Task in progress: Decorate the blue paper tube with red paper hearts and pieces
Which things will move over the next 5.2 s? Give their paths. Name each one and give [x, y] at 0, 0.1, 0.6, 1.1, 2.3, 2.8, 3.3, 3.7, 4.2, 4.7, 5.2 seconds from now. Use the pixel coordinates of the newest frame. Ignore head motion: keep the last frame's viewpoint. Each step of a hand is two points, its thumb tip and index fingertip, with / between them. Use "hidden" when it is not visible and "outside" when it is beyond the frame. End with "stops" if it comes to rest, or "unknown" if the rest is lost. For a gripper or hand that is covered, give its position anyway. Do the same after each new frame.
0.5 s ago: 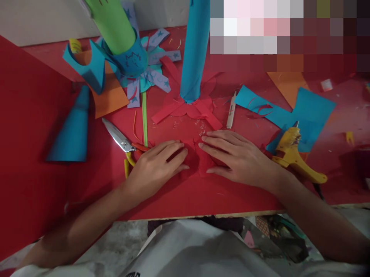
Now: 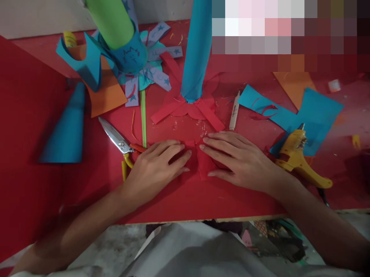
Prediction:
left hand: [184, 163]/[188, 153] [185, 163]/[189, 153] [186, 163]/[189, 151] [186, 161]/[190, 151] [187, 161]/[190, 151] [186, 162]/[189, 153] [188, 163]/[189, 153] [190, 166]/[189, 153] [192, 172]/[190, 153] stops

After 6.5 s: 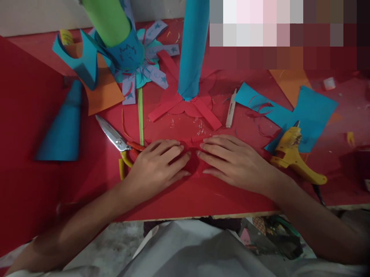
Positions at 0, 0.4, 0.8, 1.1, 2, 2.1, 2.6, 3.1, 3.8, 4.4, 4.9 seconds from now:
right hand: [204, 166]/[197, 156] [204, 168]/[197, 156] [204, 167]/[197, 156] [204, 167]/[197, 155] [206, 164]/[199, 154] [206, 164]/[198, 154] [205, 164]/[198, 150] stops

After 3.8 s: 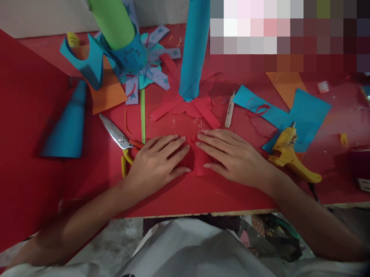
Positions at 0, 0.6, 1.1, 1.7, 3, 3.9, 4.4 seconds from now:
left hand: [189, 166]/[188, 149] [189, 166]/[187, 150] [189, 165]/[189, 152] [179, 160]/[192, 155] [187, 164]/[186, 154] [189, 167]/[187, 149] [189, 167]/[186, 148]
right hand: [204, 162]/[197, 146] [205, 160]/[196, 147] [203, 161]/[196, 148] [207, 152]/[196, 141] [214, 145]/[194, 143] [210, 156]/[195, 150] [210, 157]/[194, 148]

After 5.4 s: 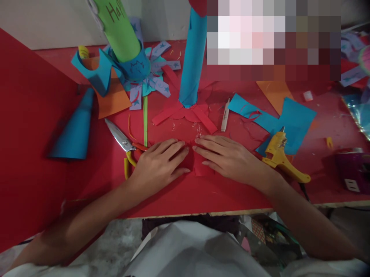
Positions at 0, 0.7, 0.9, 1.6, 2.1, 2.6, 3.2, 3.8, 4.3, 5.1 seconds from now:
left hand: [188, 167]/[187, 151] [188, 167]/[187, 150] [189, 167]/[188, 150] [181, 155]/[185, 145] [182, 156]/[186, 146] [185, 167]/[188, 159] [183, 175]/[188, 169] [182, 175]/[189, 173] [184, 176]/[188, 176] [177, 148]/[181, 134]
right hand: [204, 160]/[194, 150] [205, 159]/[193, 151] [207, 157]/[192, 149] [205, 149]/[192, 142] [206, 151]/[194, 144] [206, 164]/[197, 157] [207, 171]/[199, 167] [207, 171]/[199, 173] [207, 172]/[199, 173] [221, 151]/[206, 150]

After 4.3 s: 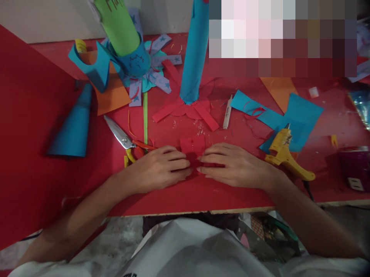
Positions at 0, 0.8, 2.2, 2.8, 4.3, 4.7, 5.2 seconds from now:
red paper cutout with a center seam: [194, 156] [194, 156] [195, 155] [195, 153] [195, 140] [196, 140] [195, 133]
left hand: [185, 174]/[189, 174] [178, 146]/[182, 132] [182, 142]/[185, 138] [186, 137]/[185, 133] [185, 134]/[175, 144] [187, 134]/[177, 144] [175, 135]/[182, 135]
right hand: [208, 170]/[200, 171] [223, 149]/[208, 148] [204, 139]/[199, 136] [202, 132]/[202, 134] [203, 133]/[211, 140] [203, 131]/[213, 140] [212, 135]/[198, 137]

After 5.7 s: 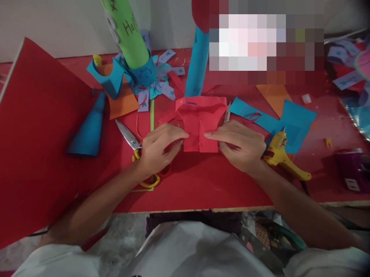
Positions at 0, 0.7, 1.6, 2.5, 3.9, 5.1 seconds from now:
red paper cutout with a center seam: [200, 125] [200, 147] [203, 170] [202, 167] [203, 172] [204, 150]
left hand: [179, 139]/[189, 140] [186, 141]/[181, 147] [192, 159]/[175, 169] [191, 155]/[174, 167] [191, 166]/[178, 175] [194, 136]/[179, 151]
right hand: [218, 135]/[201, 140] [207, 141]/[217, 153] [214, 157]/[230, 171] [208, 155]/[229, 168] [211, 168]/[219, 176] unknown

